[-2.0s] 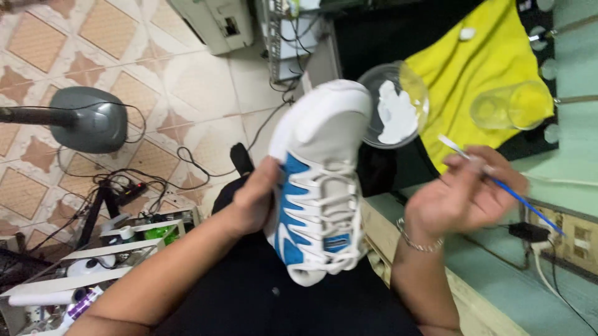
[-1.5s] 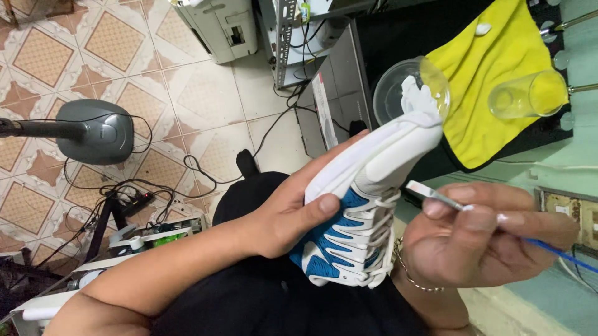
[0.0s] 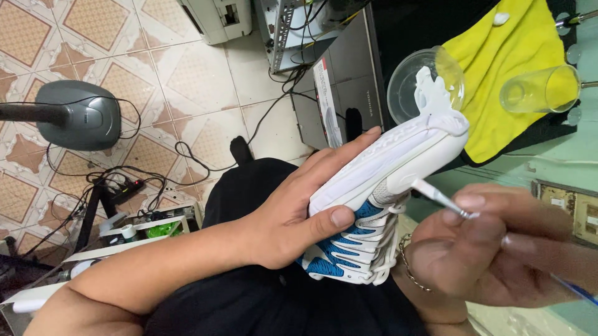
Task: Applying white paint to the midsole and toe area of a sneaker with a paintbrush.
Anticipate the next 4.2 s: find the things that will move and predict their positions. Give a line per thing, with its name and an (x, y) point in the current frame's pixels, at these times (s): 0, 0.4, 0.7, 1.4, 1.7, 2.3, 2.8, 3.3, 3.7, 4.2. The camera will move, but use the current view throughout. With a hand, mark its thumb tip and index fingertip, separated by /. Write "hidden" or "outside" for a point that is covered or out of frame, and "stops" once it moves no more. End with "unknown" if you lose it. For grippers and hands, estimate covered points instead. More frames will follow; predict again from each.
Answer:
white and blue sneaker: (378, 196) (378, 194) (380, 193) (378, 196) (381, 196) (384, 198) (386, 199) (368, 199) (340, 159) outside
blue paintbrush with white bristles: (512, 245) (492, 249) (494, 250) (509, 244) (508, 246) (506, 251) (492, 263) (563, 269) (578, 273) outside
left hand: (353, 218)/(367, 132) (348, 218)/(363, 133) (350, 217)/(363, 134) (348, 221)/(369, 132) (353, 222)/(370, 133) (353, 223)/(372, 133) (360, 222)/(374, 134) (336, 221)/(353, 144) (320, 187)/(332, 124) outside
right hand: (485, 202)/(516, 227) (452, 205)/(467, 217) (471, 211)/(502, 231) (472, 204)/(489, 214) (487, 210)/(510, 224) (482, 219)/(513, 242) (471, 228)/(509, 246) (551, 239)/(570, 256) (556, 237)/(573, 254) (586, 288)/(597, 303)

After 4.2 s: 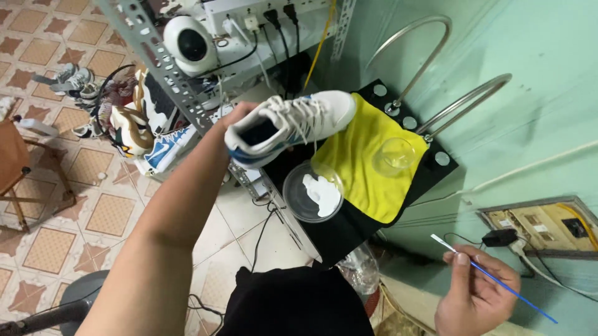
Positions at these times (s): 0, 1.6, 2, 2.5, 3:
blue paintbrush with white bristles: (493, 278) outside outside outside outside
right hand: (463, 254)/(478, 262) outside outside outside outside

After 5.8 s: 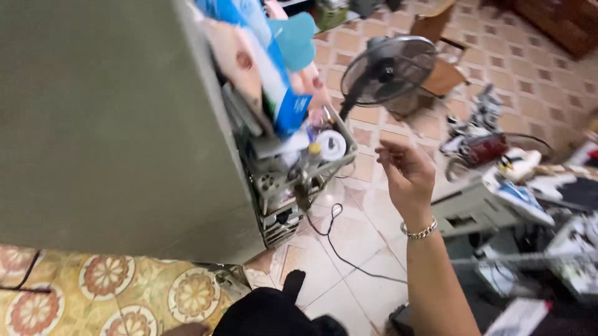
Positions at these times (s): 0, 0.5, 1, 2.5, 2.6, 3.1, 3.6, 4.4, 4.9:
blue paintbrush with orange bristles: hidden (243, 64) (218, 48) (252, 62) (254, 62) (281, 91) (391, 165) outside outside
right hand: (383, 155)/(383, 143) (241, 55)/(234, 51) (226, 60)/(216, 54) (237, 79)/(231, 69) (240, 80)/(236, 71) (284, 89)/(301, 67) (379, 146)/(388, 137) outside outside

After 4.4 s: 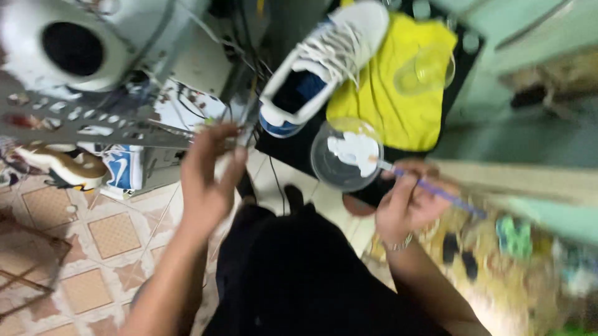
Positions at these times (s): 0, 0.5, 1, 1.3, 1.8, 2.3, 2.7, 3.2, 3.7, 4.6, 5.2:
white and blue sneaker: (322, 65) (368, 48) (287, 102) (269, 181) (322, 208) (331, 219) (337, 217) (338, 213) stops
blue paintbrush with orange bristles: (427, 187) (466, 155) (444, 138) (445, 138) (492, 172) (466, 226) (472, 223) (472, 245) (471, 255) (469, 261) (458, 272)
left hand: (245, 154)/(237, 129) (322, 79)/(342, 47) (264, 151)/(295, 100) (274, 215)/(292, 163) (324, 254)/(312, 169) (341, 271)/(313, 165) (343, 272)/(318, 168) stops
right hand: (406, 176)/(423, 178) (441, 142)/(457, 143) (419, 127)/(431, 126) (420, 130)/(433, 130) (472, 162)/(497, 163) (429, 193)/(461, 203) (430, 190)/(466, 202) (418, 208)/(463, 214) (421, 210)/(465, 225) (421, 212)/(464, 227) (406, 222)/(450, 244)

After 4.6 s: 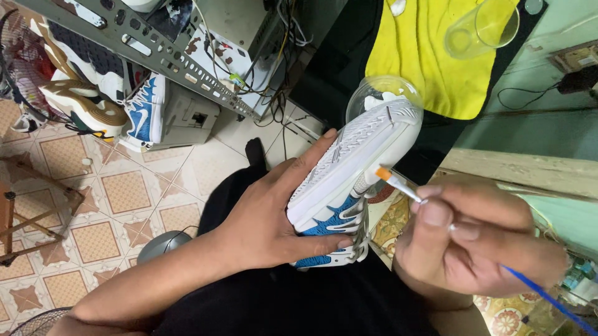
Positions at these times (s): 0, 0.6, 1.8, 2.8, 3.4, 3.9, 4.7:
blue paintbrush with orange bristles: (486, 252) (471, 262) (454, 261) (452, 260) (485, 245) (487, 258) (491, 247)
right hand: (439, 193)/(486, 215) (419, 202)/(467, 230) (415, 207)/(455, 233) (408, 211)/(446, 231) (415, 198)/(469, 210) (421, 203)/(466, 219) (414, 200)/(466, 211)

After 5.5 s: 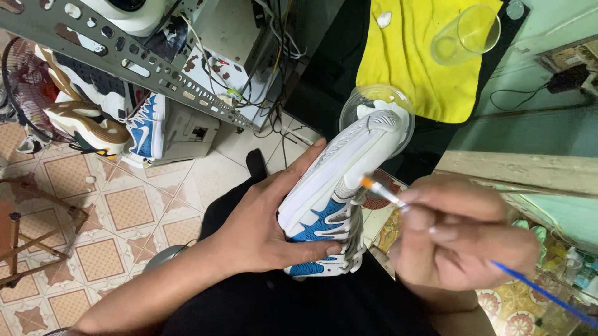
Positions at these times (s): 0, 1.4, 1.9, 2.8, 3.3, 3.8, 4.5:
white and blue sneaker: (336, 192) (331, 193) (331, 195) (331, 195) (330, 194) (328, 194) (303, 186)
blue paintbrush with orange bristles: (481, 256) (478, 230) (489, 230) (496, 201) (493, 205) (481, 234) (504, 154)
left hand: (332, 254)/(320, 140) (330, 255)/(317, 143) (330, 257)/(316, 144) (329, 257)/(316, 143) (330, 255)/(315, 140) (328, 254)/(314, 140) (310, 231)/(303, 168)
right hand: (412, 204)/(462, 213) (411, 186)/(461, 199) (437, 175)/(482, 193) (456, 157)/(491, 176) (445, 167)/(489, 185) (423, 183)/(473, 198) (471, 130)/(497, 141)

